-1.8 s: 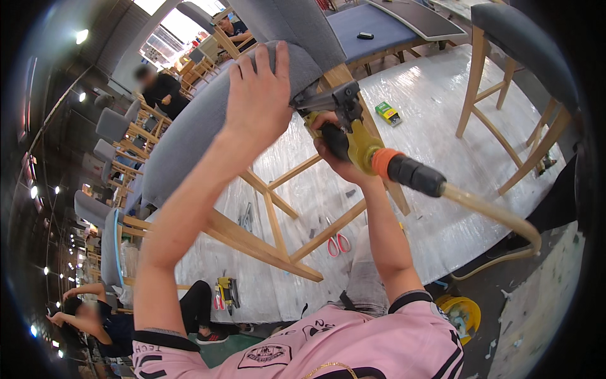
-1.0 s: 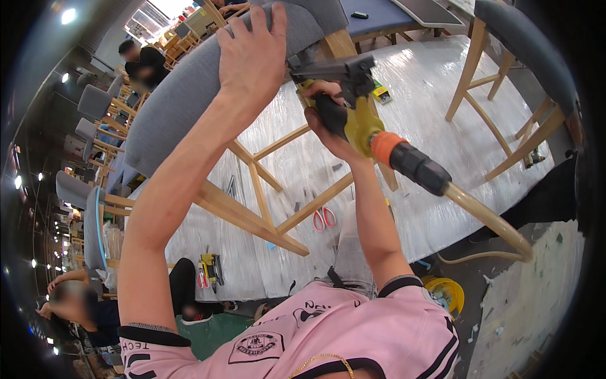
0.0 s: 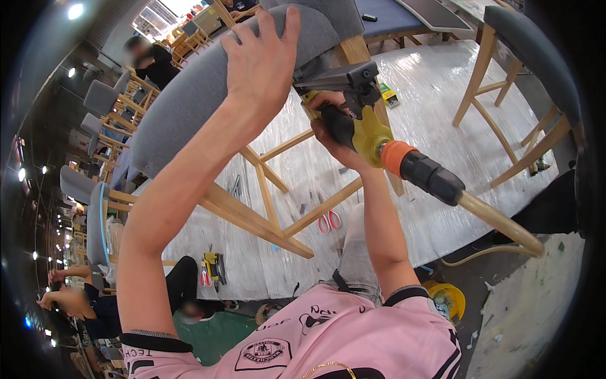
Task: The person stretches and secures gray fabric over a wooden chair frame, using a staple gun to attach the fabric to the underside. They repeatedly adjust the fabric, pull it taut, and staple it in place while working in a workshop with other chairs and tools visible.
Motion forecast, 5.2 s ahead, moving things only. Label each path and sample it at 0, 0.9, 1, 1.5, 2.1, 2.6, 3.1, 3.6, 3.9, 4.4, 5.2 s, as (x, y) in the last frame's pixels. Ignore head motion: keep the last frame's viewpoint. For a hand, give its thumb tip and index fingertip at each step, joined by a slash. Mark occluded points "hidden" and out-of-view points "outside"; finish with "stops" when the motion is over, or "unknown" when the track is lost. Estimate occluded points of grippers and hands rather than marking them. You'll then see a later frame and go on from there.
gray upholstered wooden chair: (248, 104) (248, 101) (251, 102) (247, 95) (243, 93) (243, 91) (248, 78) (238, 66) (246, 62) (243, 79) (292, 99)
yellow and black pneumatic staple gun: (352, 114) (359, 107) (363, 111) (344, 111) (327, 100) (322, 107) (442, 209) (427, 230) stops
left hand: (278, 66)/(294, 9) (285, 69)/(286, 12) (284, 71)/(289, 13) (285, 77)/(278, 13) (269, 69)/(249, 19) (265, 79)/(252, 22) (215, 144)/(206, 140) (204, 122)/(196, 121) (210, 120)/(200, 118) (219, 158)/(207, 153) (172, 90)/(183, 65)
right hand: (317, 125)/(316, 104) (319, 126)/(318, 104) (323, 123)/(318, 105) (318, 127)/(314, 103) (304, 122)/(303, 101) (298, 128)/(294, 108) (435, 202)/(437, 194) (419, 230)/(414, 238) (425, 189)/(429, 194) (148, 142)/(136, 110) (366, 51)/(421, 19)

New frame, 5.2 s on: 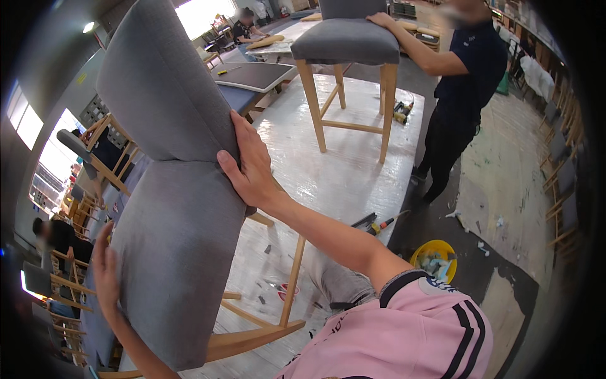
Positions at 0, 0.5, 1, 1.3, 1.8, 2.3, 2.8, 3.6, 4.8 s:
gray upholstered wooden chair: (194, 218) (153, 258) (155, 266) (184, 252) (189, 264) (181, 254) (181, 239) (161, 258) (127, 269)
left hand: (109, 252)/(105, 230) (108, 303)/(102, 282) (124, 311)/(106, 298) (126, 307)/(124, 303) (132, 315)/(128, 315) (122, 303)/(121, 304) (110, 281)/(115, 285) (113, 290)/(116, 290) (122, 297)/(113, 291)
right hand: (218, 159)/(237, 113) (137, 187)/(134, 136) (234, 255)/(219, 203) (242, 198)/(238, 172) (167, 132)/(169, 111) (179, 137)/(185, 119) (223, 136)/(217, 116) (221, 248)/(199, 211) (168, 251)/(173, 203)

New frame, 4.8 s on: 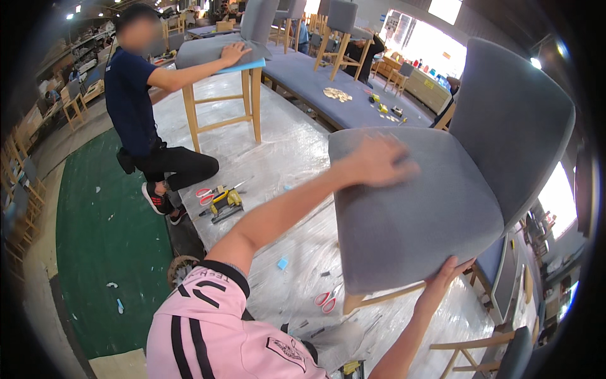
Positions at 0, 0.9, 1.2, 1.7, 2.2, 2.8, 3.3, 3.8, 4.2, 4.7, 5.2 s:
gray upholstered wooden chair: (436, 194) (442, 236) (469, 260) (486, 254) (491, 267) (490, 257) (502, 269) (463, 265) (466, 248) (441, 226) (442, 212)
left hand: (412, 177)/(405, 154) (447, 144)/(448, 149) (486, 167)/(490, 181) (502, 172)/(505, 176) (513, 179)/(514, 173) (464, 136)/(462, 134) unknown
right hand: (453, 258)/(472, 256) (475, 279)/(507, 283) (478, 297)/(503, 302) (439, 270)/(475, 259) (470, 287)/(497, 285) (476, 321)/(495, 308) (504, 295)/(502, 283) (511, 282)/(508, 275) (496, 281)/(493, 273) (470, 311)/(479, 294) (467, 276)/(466, 266)

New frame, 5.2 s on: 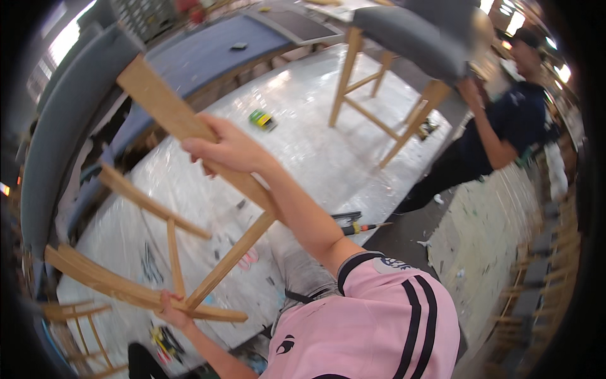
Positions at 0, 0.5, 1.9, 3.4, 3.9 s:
gray upholstered wooden chair: (118, 166) (144, 122) (143, 135) (121, 162) (123, 150)
yellow-handled screwdriver: hidden hidden (286, 224) (133, 151) (129, 136)
left hand: (162, 291)/(164, 294) (147, 251)/(150, 256) (87, 153)/(92, 160) (95, 176)/(95, 170) (91, 169)/(91, 166)
right hand: (184, 150)/(184, 134) (215, 134)/(223, 109) (305, 232)/(308, 221) (167, 130)/(168, 122) (157, 120)/(158, 113)

